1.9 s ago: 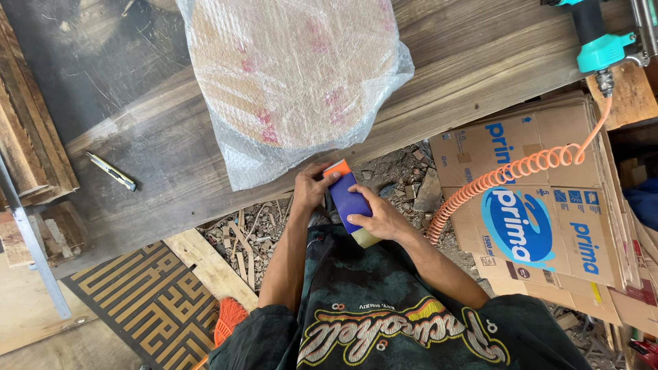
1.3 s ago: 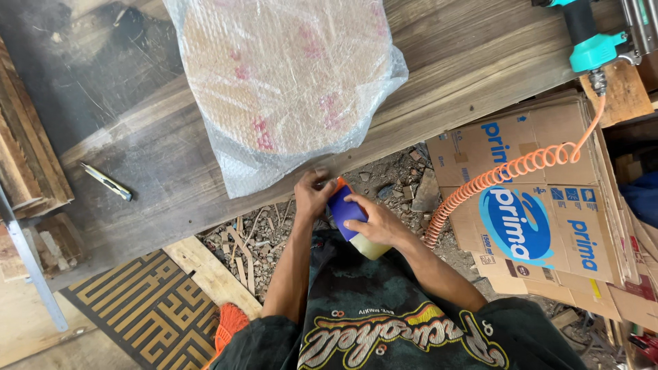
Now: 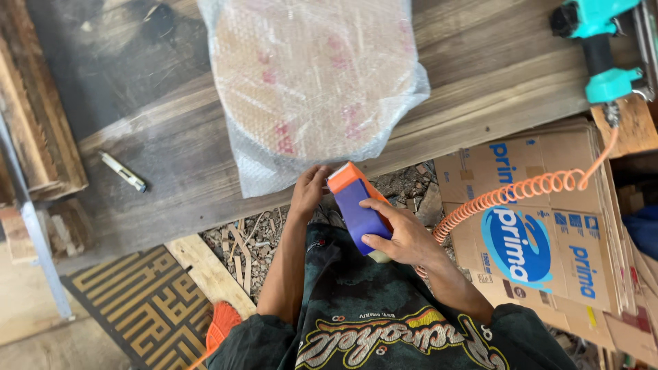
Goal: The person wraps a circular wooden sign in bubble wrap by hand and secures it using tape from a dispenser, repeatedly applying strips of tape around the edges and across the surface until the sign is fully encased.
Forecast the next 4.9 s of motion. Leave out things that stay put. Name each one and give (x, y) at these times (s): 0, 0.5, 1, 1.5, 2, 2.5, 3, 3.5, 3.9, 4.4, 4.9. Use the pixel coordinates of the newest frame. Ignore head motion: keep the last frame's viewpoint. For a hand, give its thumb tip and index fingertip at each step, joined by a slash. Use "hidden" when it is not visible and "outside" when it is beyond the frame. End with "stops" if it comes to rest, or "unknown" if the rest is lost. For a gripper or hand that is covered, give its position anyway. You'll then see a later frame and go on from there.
blue and orange tape dispenser with tape roll: (363, 210) (232, 174) (140, 153) (135, 146) stops
round wooden sign in bubble wrap: (314, 72) (314, 72) (314, 72) (314, 72) (314, 72) (326, 44) (353, 40) (357, 42) (359, 42) (356, 46) (355, 40)
left hand: (329, 166)/(335, 167) (225, 184)/(233, 170) (170, 154)/(132, 141) (180, 151)/(141, 135) (245, 145)/(225, 129) (296, 155)/(276, 154) (338, 179)/(301, 146) (320, 176)/(315, 185) (325, 181)/(315, 181) (328, 183)/(316, 172) (306, 150)/(300, 153)
right hand: (365, 237)/(361, 203) (228, 211)/(215, 174) (188, 161)/(182, 125) (215, 139)/(218, 105) (260, 153)/(277, 116) (306, 154)/(313, 112) (339, 141)/(347, 99) (330, 178)/(327, 157) (329, 168)/(324, 160) (316, 180)/(322, 143) (307, 169)/(318, 143)

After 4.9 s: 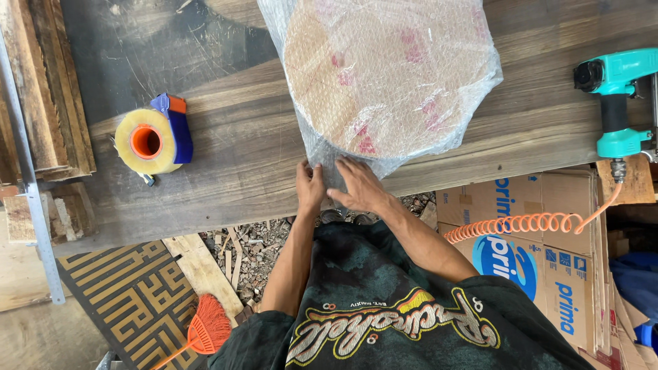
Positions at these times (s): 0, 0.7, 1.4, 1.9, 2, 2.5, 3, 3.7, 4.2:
left hand: (321, 165)/(314, 166) (323, 159)/(306, 155) (328, 153)/(325, 152) (348, 145)/(348, 122) (353, 160)/(347, 125) (360, 152)/(344, 128) (363, 144)/(353, 136) (361, 139)/(353, 139) (358, 145)/(351, 142)
right hand: (324, 188)/(335, 162) (310, 187)/(327, 154) (354, 175)/(343, 159) (352, 155)/(346, 142) (355, 154)/(351, 141) (356, 145)/(357, 130) (363, 141)/(359, 130) (363, 137)/(364, 126) (362, 147)/(365, 138)

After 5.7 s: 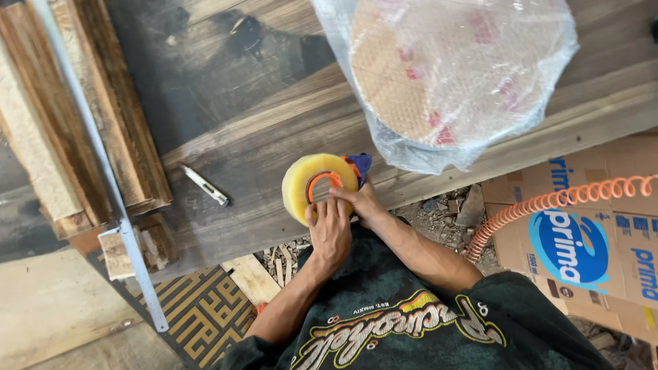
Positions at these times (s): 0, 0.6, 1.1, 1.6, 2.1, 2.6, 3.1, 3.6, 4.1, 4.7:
blue and orange tape dispenser with tape roll: (325, 186) (445, 245) (496, 262) (496, 265) (512, 263) (516, 264) (521, 264) (516, 263) (508, 261) (510, 263)
left hand: (340, 211)/(341, 207) (429, 202)/(416, 185) (459, 205)/(454, 203) (449, 197)/(445, 203) (479, 223)/(458, 204) (463, 204)/(458, 205) (461, 215)/(457, 204) (456, 210)/(458, 208) (446, 205)/(447, 208) (453, 202)/(447, 206)
right hand: (326, 189)/(342, 172) (421, 213)/(407, 217) (455, 264)/(445, 219) (462, 265)/(450, 224) (467, 264)/(455, 217) stops

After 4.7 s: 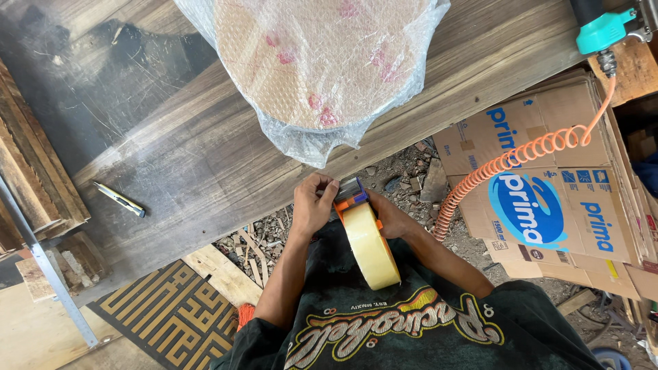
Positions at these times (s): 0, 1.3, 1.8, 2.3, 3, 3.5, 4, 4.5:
blue and orange tape dispenser with tape roll: (367, 236) (372, 235) (376, 226) (362, 221) (318, 163) (318, 153) (319, 143) (311, 141)
round wooden sign in bubble wrap: (320, 50) (320, 50) (320, 50) (312, 49) (299, 20) (293, 9) (290, 11) (286, 14)
left hand: (335, 182)/(333, 187) (332, 174)/(338, 183) (321, 175)/(313, 178) (318, 133)/(315, 135) (320, 123)/(309, 116) (313, 114)/(319, 86) stops
right hand: (360, 239)/(347, 199) (363, 240)/(353, 207) (372, 245)/(359, 211) (358, 245)/(345, 210) (306, 199)/(297, 161) (309, 208)/(304, 169) (313, 184)/(319, 170) (310, 184)/(313, 143)

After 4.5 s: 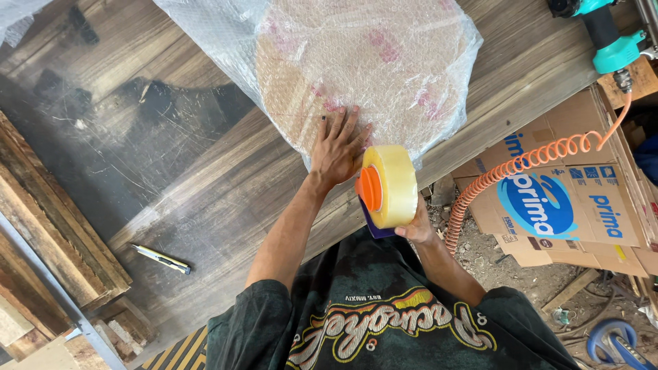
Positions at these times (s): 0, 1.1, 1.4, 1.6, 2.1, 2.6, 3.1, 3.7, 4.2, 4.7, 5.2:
blue and orange tape dispenser with tape roll: (388, 189) (428, 61) (402, 37) (384, 36) (374, 41) (382, 23) outside outside outside outside outside
round wooden sign in bubble wrap: (360, 72) (358, 72) (354, 68) (355, 65) (351, 61) (356, 55) (361, 60) (361, 67) stops
left hand: (366, 152)/(373, 127) (367, 155)/(373, 125) (361, 155)/(366, 137) (364, 147)/(361, 142) (372, 130)/(365, 121) (411, 140)/(371, 118) (407, 130)/(369, 108) (357, 82)/(357, 91) (366, 89)/(357, 77) (361, 95)/(353, 72) (384, 94)/(374, 67)
right hand: (392, 231)/(390, 191) (418, 133)/(418, 69) (403, 86)/(403, 28) (383, 64)/(383, 22) (368, 68)/(372, 33) (377, 33)/(381, 12) (368, 6)/outside (352, 52)/outside (369, 27)/outside (405, 39)/outside (403, 75)/(435, 4)

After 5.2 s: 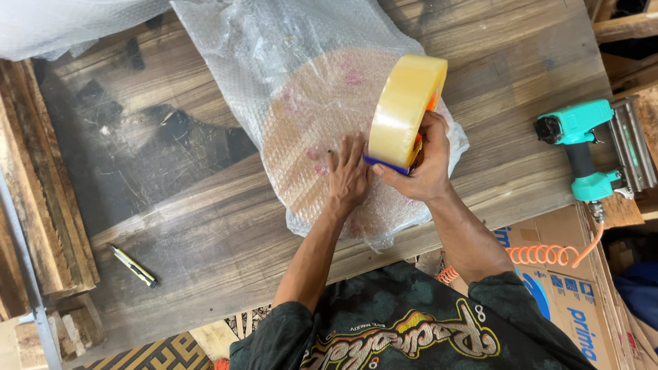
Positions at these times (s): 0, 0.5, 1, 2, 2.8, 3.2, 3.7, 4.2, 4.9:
blue and orange tape dispenser with tape roll: (406, 113) (297, 173) (202, 232) (163, 231) stops
left hand: (372, 170)/(369, 145) (284, 186)/(289, 178) (192, 248)/(194, 249) (242, 226)/(219, 213) (399, 204)/(378, 178) (406, 198)/(379, 171) (333, 206)/(303, 198) (296, 214)/(286, 203) (309, 219)/(306, 221)
right hand: (375, 171)/(412, 123) (297, 227)/(297, 184) (239, 252)/(209, 246) (276, 214)/(279, 188) (466, 149)/(475, 144) (444, 152)/(456, 138) (427, 139)/(457, 112) (347, 247)/(347, 219) (298, 266)/(303, 229)

